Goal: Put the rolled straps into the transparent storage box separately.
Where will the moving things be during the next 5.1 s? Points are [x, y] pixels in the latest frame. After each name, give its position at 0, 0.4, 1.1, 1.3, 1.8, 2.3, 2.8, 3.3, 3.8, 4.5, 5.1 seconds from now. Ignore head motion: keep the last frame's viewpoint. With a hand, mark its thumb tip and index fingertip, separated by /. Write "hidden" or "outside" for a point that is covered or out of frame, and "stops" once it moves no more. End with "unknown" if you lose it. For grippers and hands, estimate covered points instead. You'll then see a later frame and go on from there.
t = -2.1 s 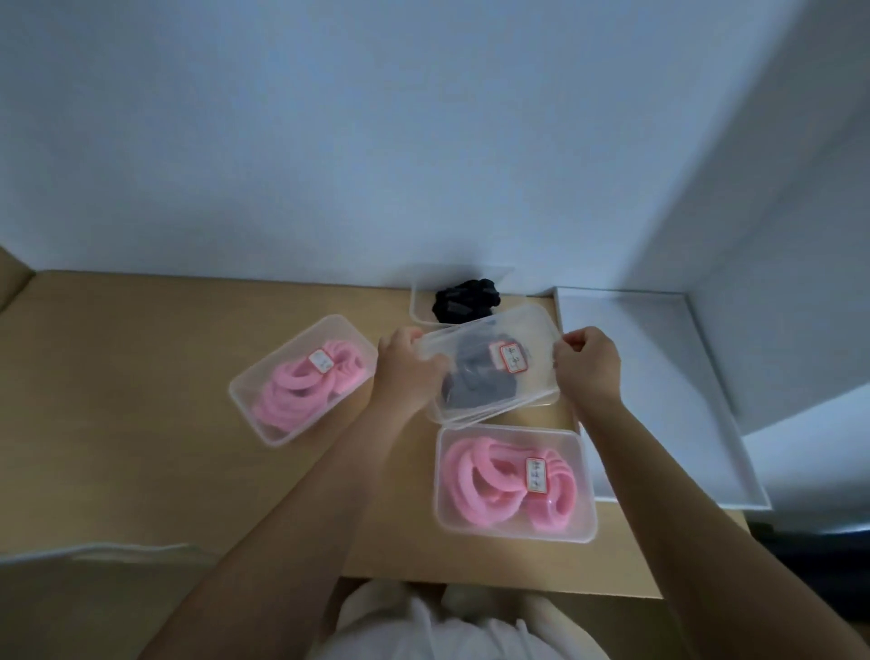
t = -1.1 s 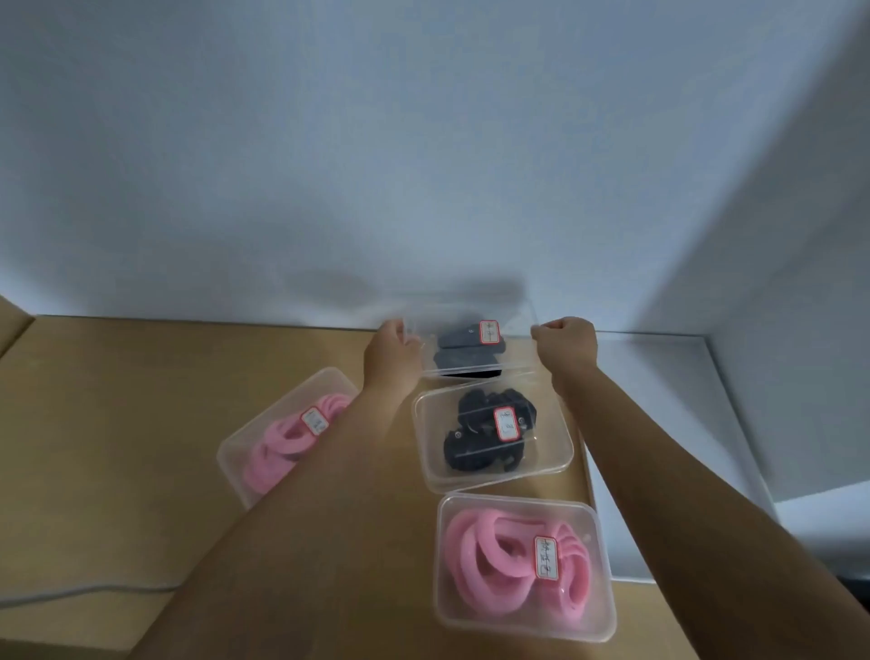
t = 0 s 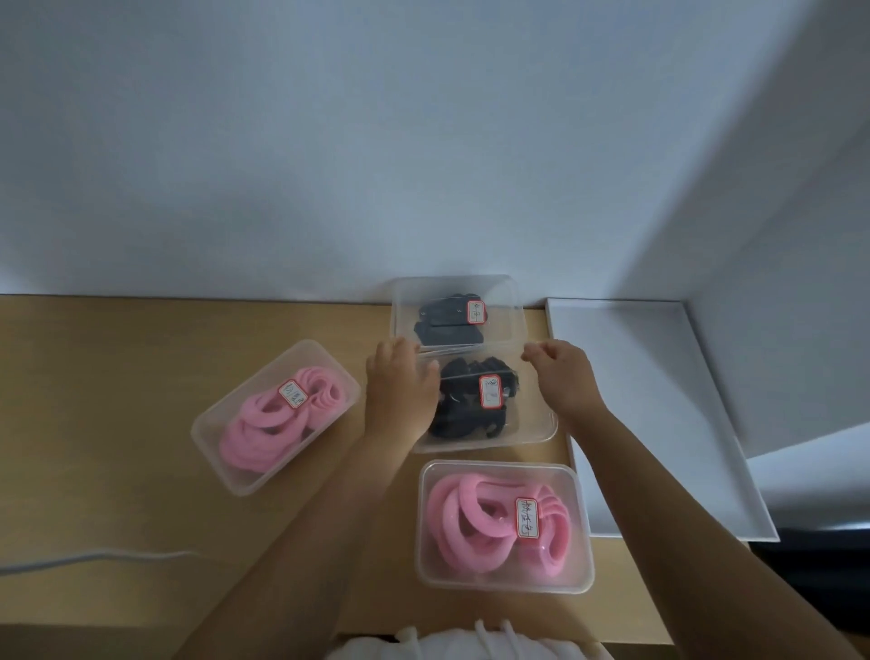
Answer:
clear plastic lid with red-edged label: [458, 314] [458, 314] [458, 314] [458, 314] [458, 314] [458, 314] [458, 314] [458, 314] [458, 314] [453, 337] [452, 303]
lidded clear box of black straps: [480, 400] [485, 399] [479, 416] [478, 418] [479, 434] [476, 425] [470, 425] [469, 419] [467, 424] [474, 430] [474, 430]
left hand: [427, 354]/[417, 339] [482, 387]/[453, 352] [472, 402]/[447, 364] [487, 410]/[448, 351] [506, 468]/[447, 368] [505, 462]/[452, 361] [482, 473]/[445, 373] [477, 449]/[452, 363] [482, 453]/[444, 379] [390, 343]/[401, 349] [391, 312]/[391, 319]
right hand: [530, 340]/[521, 358] [527, 346]/[529, 351] [518, 354]/[523, 363] [513, 357]/[514, 360] [519, 376]/[519, 382] [520, 375]/[522, 377] [473, 418]/[484, 382] [473, 412]/[479, 365] [471, 415]/[482, 387] [517, 343]/[516, 348] [511, 308]/[512, 311]

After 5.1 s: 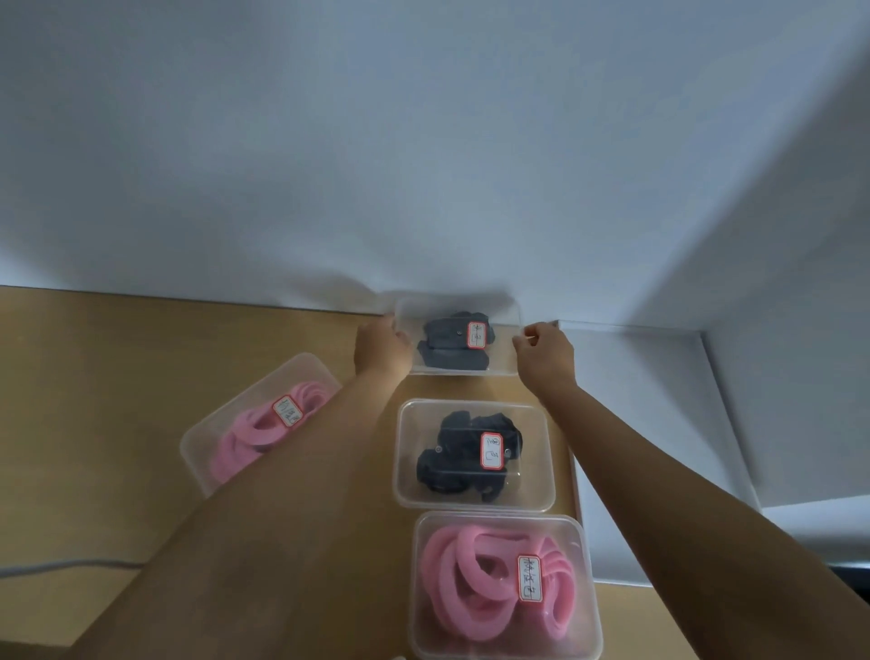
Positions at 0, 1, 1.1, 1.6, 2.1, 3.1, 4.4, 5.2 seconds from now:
clear plastic lid with red-edged label: [459, 335] [466, 353] [466, 352] [468, 346] [466, 346] [487, 422] [676, 351] [708, 323]
clear box of black rolled straps: [458, 342] [458, 342] [458, 342] [458, 342] [465, 345] [487, 438] [683, 358] [702, 330]
lidded clear box of black straps: [473, 456] [473, 456] [473, 456] [473, 456] [473, 456] [473, 456] [643, 394] [667, 368]
left hand: [395, 329]/[394, 335] [469, 347]/[449, 303] [469, 347]/[449, 302] [457, 347]/[409, 300] [437, 335]/[384, 298] [444, 421]/[397, 359] [648, 351]/[630, 339] [680, 320]/[610, 322]
right hand: [520, 332]/[521, 333] [480, 340]/[492, 311] [480, 341]/[491, 310] [477, 337]/[492, 303] [506, 326]/[530, 300] [526, 418]/[565, 364] [724, 349]/[713, 370] [729, 335]/[702, 370]

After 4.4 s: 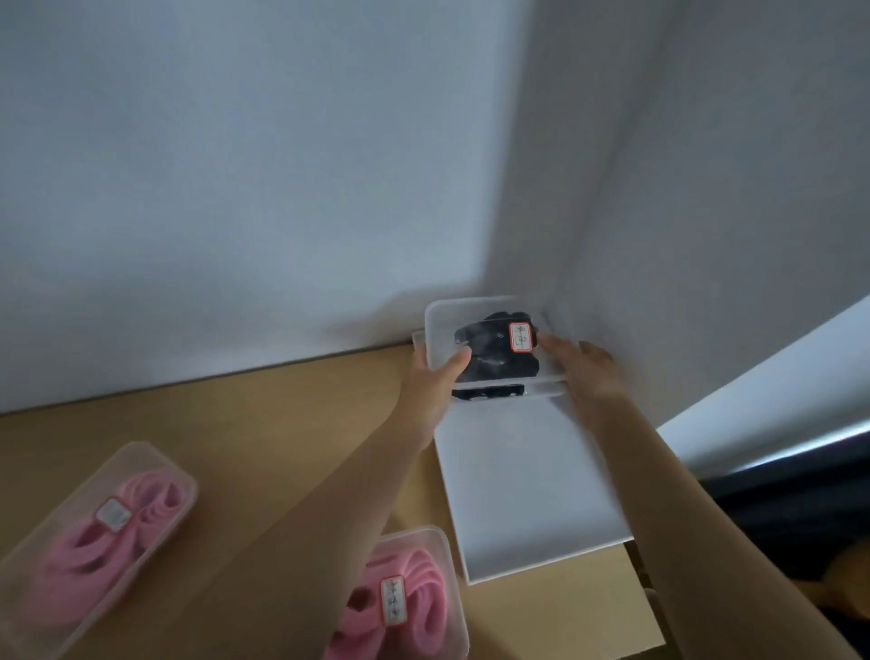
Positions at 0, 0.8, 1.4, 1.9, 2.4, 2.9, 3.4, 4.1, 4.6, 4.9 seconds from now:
clear plastic lid with red-edged label: [495, 340] [521, 307] stops
clear box of black rolled straps: [495, 347] [518, 313] stops
lidded clear box of black straps: [493, 384] [510, 353] stops
clear box of pink rolled straps: [390, 603] [390, 603] [390, 603] [409, 567] [528, 448] [539, 414] [546, 427] stops
clear box of pink rolled straps: [92, 547] [92, 547] [92, 547] [92, 547] [92, 547] [92, 547] [92, 547] [118, 543] [423, 461] [424, 441]
left hand: [470, 347]/[459, 339] [495, 311]/[451, 324] [355, 557]/[313, 508] [390, 658]/[379, 587] [521, 495]/[479, 461] [500, 458]/[447, 418] [288, 552]/[258, 498] [75, 616]/[43, 587] [373, 506]/[361, 455] [363, 472]/[374, 452]
right hand: [531, 329]/[538, 347] [538, 314]/[537, 348] [418, 524]/[459, 485] [456, 584]/[507, 541] [580, 454]/[605, 430] [570, 436]/[610, 412] [372, 499]/[387, 473] [181, 528]/[210, 495] [503, 483]/[513, 466] [479, 457]/[494, 433]

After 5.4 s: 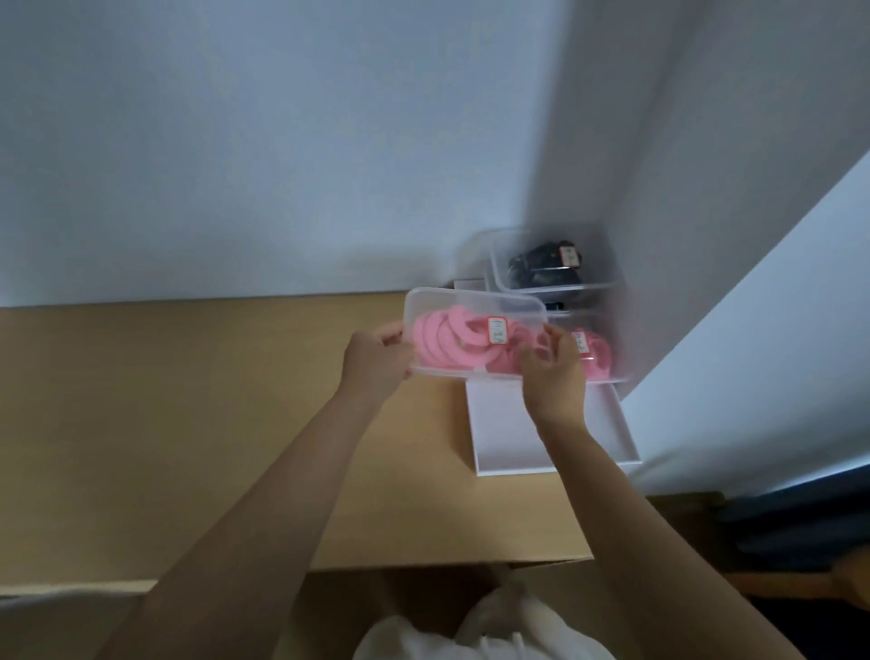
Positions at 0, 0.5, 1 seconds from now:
clear box of pink rolled straps: [476, 335] [570, 331] [571, 326]
left hand: [411, 353]/[426, 333] [555, 362]/[501, 312] [550, 367]/[505, 313]
right hand: [523, 340]/[541, 322] [566, 355]/[607, 345] [570, 352]/[601, 334]

